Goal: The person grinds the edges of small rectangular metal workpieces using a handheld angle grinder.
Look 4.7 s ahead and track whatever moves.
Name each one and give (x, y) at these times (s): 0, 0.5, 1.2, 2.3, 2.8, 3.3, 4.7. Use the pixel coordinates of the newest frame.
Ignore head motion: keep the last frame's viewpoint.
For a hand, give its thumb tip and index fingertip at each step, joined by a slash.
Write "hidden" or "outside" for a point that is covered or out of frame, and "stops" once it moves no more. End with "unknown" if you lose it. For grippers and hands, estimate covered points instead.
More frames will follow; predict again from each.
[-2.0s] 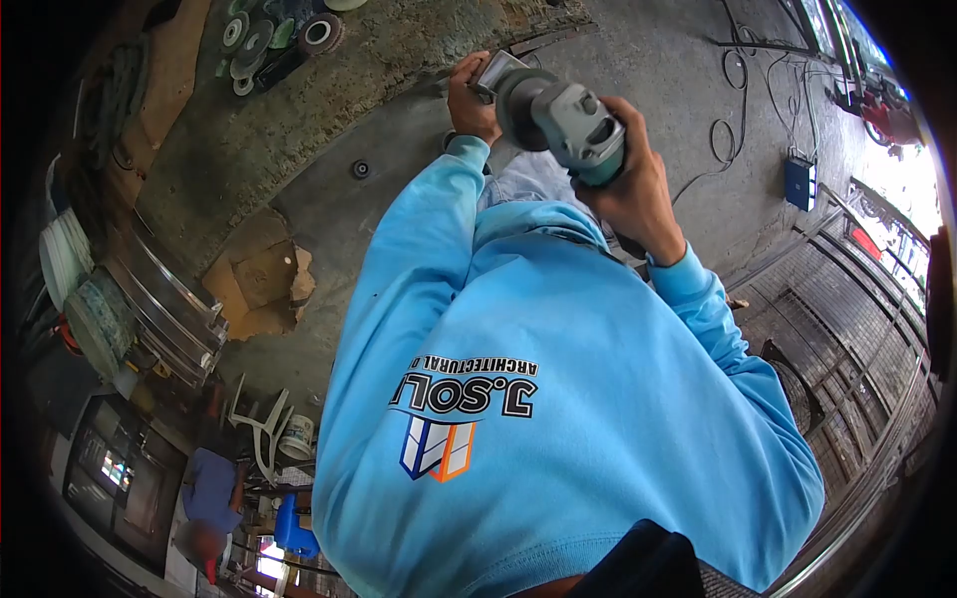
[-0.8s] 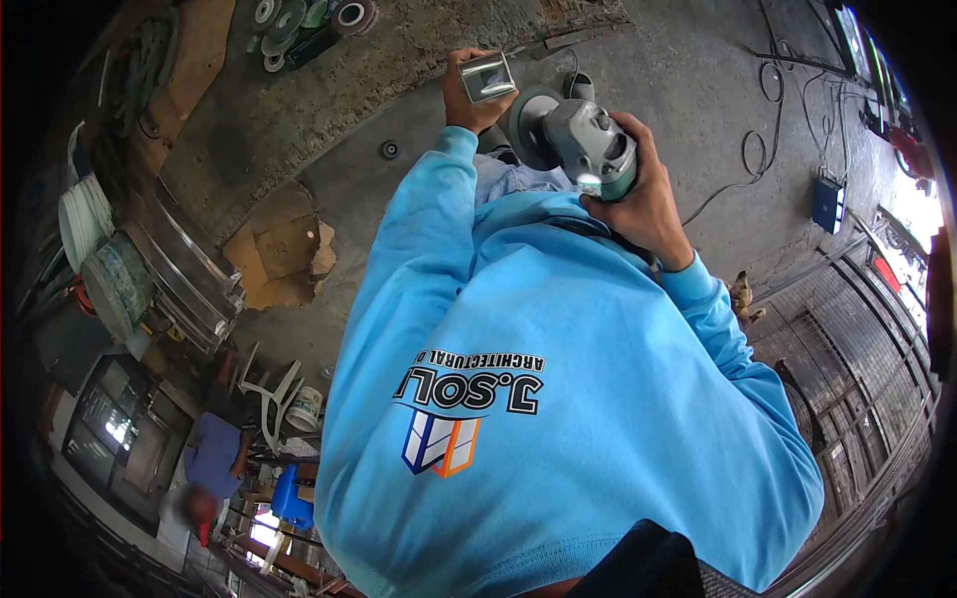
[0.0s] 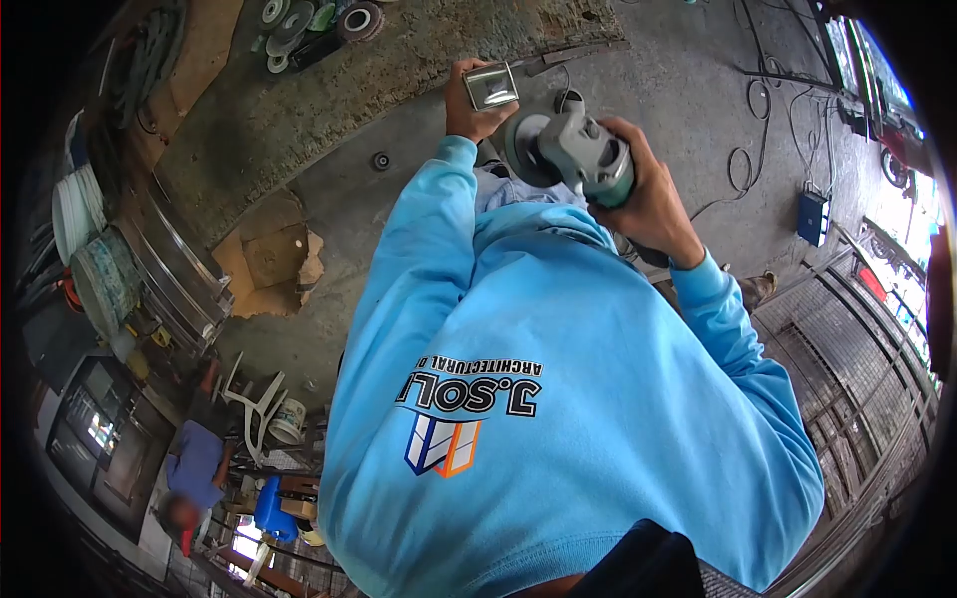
gray and teal angle grinder: (586, 157) (653, 191) (682, 204) (685, 215) (673, 208) (677, 213) (667, 194)
rectangular stainless steel tube: (490, 87) (453, 101) (449, 103) (439, 97) (453, 41) (427, 39) (355, 104)
left hand: (521, 99)/(483, 64) (502, 97)/(480, 90) (480, 99)/(467, 90) (491, 109)/(469, 85) (516, 48)/(488, 49) (473, 43)/(433, 33) (403, 116)/(392, 142)
right hand: (594, 204)/(601, 119) (637, 233)/(681, 171) (658, 240)/(710, 195) (663, 244)/(719, 208) (646, 237)/(700, 191) (652, 235)/(705, 193) (643, 221)/(691, 172)

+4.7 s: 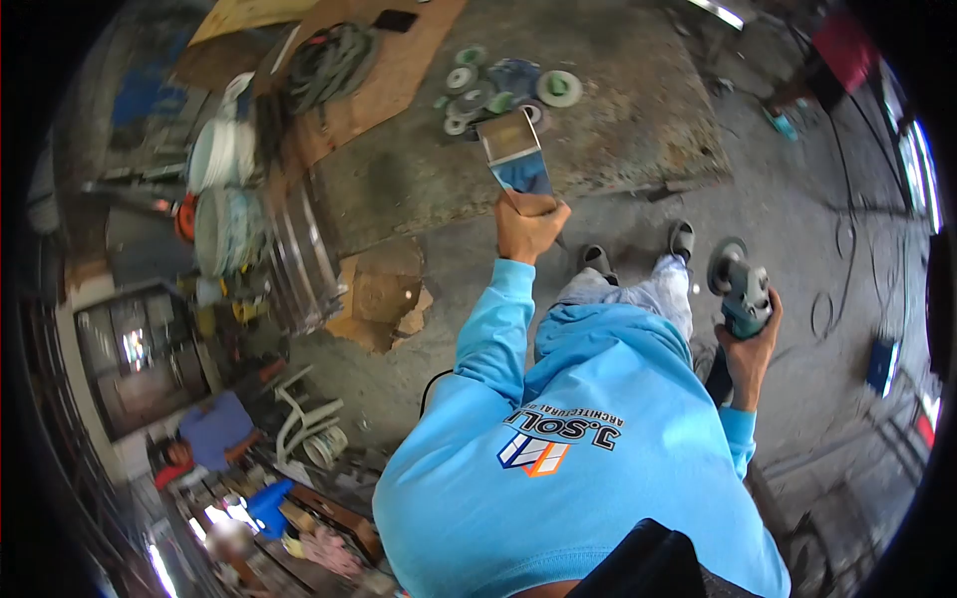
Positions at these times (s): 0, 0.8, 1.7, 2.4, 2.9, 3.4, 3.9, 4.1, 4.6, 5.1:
gray and teal angle grinder: (745, 305) (830, 179) (790, 84) (694, 15) (703, 22) (691, 32) (681, 19) (692, 63) (761, 165) (823, 169)
rectangular stainless steel tube: (525, 182) (294, 445) (305, 184) (329, 182) (307, 175) stops
left hand: (563, 202)/(550, 220) outside (302, 267)/(307, 268) (376, 252)/(381, 243) (320, 78)/(288, 85) (347, 71)/(347, 70) (314, 98)/(307, 114) (345, 111)/(329, 127) (354, 93)/(334, 118) outside
right hand: (724, 327)/(765, 287) (809, 185)/(844, 161) (757, 91)/(804, 79) (659, 26)/(713, 2) (670, 38)/(730, 17) (653, 45)/(720, 26) (642, 37)/(701, 17) (655, 81)/(731, 53) (720, 161)/(796, 171) (806, 177)/(846, 166)

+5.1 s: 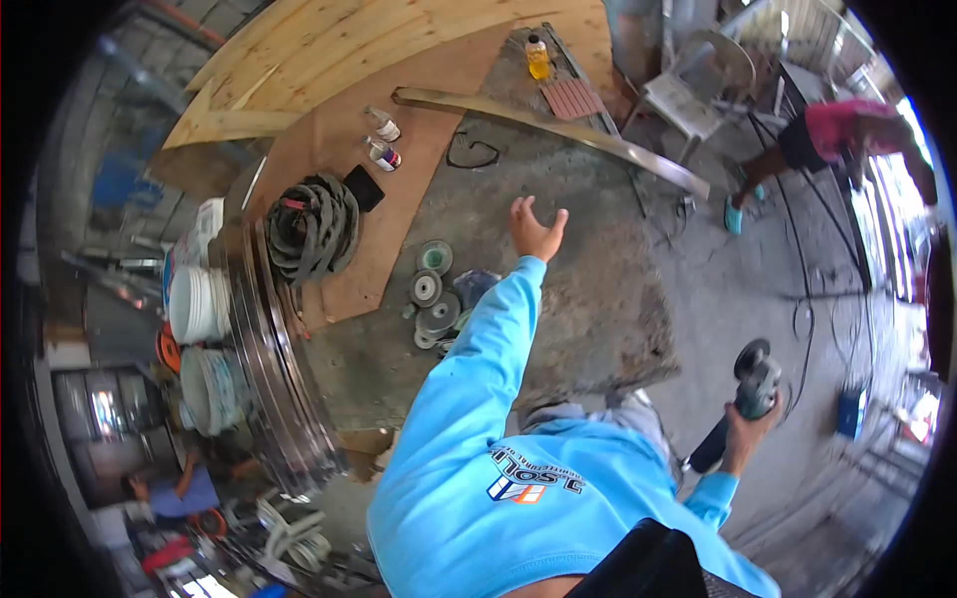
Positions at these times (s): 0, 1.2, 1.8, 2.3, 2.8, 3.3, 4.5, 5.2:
gray and teal angle grinder: (752, 396) (805, 378) (793, 417) (781, 462) (788, 458) (790, 433) (723, 377) (722, 354)
rectangular stainless steel tube: (553, 127) (539, 180) (413, 174) (390, 201) (581, 339) (546, 373) (565, 364) (563, 373)
left hand: (564, 213)/(531, 196) (586, 172)/(582, 177) (520, 357)/(464, 274) (470, 391)/(433, 362) (556, 397)/(556, 369) (537, 399)/(538, 371) (643, 358)/(642, 336) (643, 361)/(643, 339)
right hand: (733, 407)/(777, 388) (790, 391)/(819, 375) (779, 428)/(815, 411) (762, 471)/(797, 459) (775, 464)/(804, 455) (775, 440)/(807, 425) (718, 398)/(736, 357) (723, 374)/(733, 336)

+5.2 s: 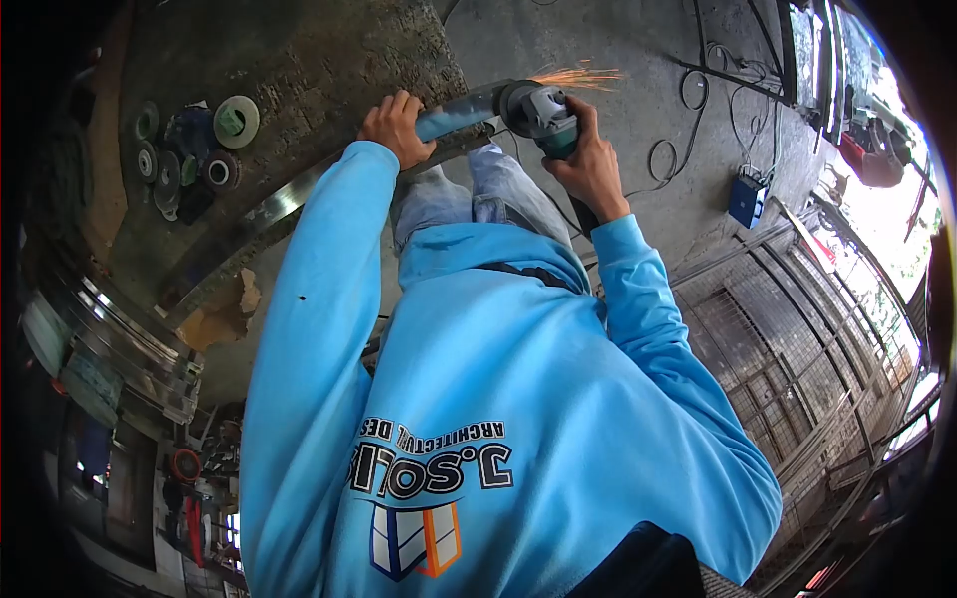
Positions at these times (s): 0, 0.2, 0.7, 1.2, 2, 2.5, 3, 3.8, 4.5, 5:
gray and teal angle grinder: (550, 127) (554, 152) (542, 132) (537, 142) (547, 131) (545, 127) (550, 152) (551, 161) (534, 128) (556, 142)
right hand: (555, 159)/(572, 101) (559, 187)/(576, 124) (549, 168)/(568, 107) (540, 175)/(562, 116) (544, 160)/(571, 105) (546, 158)/(571, 103) (544, 183)/(575, 129) (546, 188)/(578, 134) (538, 161)/(561, 105) (554, 173)/(579, 119)

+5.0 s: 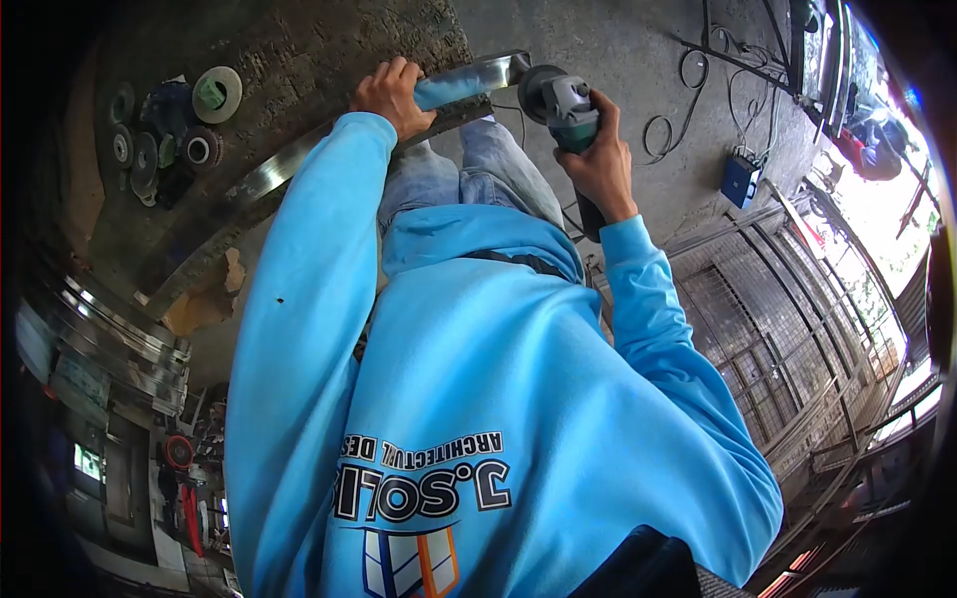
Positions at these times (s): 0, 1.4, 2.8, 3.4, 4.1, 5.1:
gray and teal angle grinder: (570, 117) (575, 128) (570, 103) (558, 91) (563, 100) (557, 119)
right hand: (566, 148)/(595, 94) (571, 160)/(598, 100) (568, 135)/(592, 72) (562, 126)/(581, 64) (561, 135)/(584, 70) (552, 153)/(583, 94)

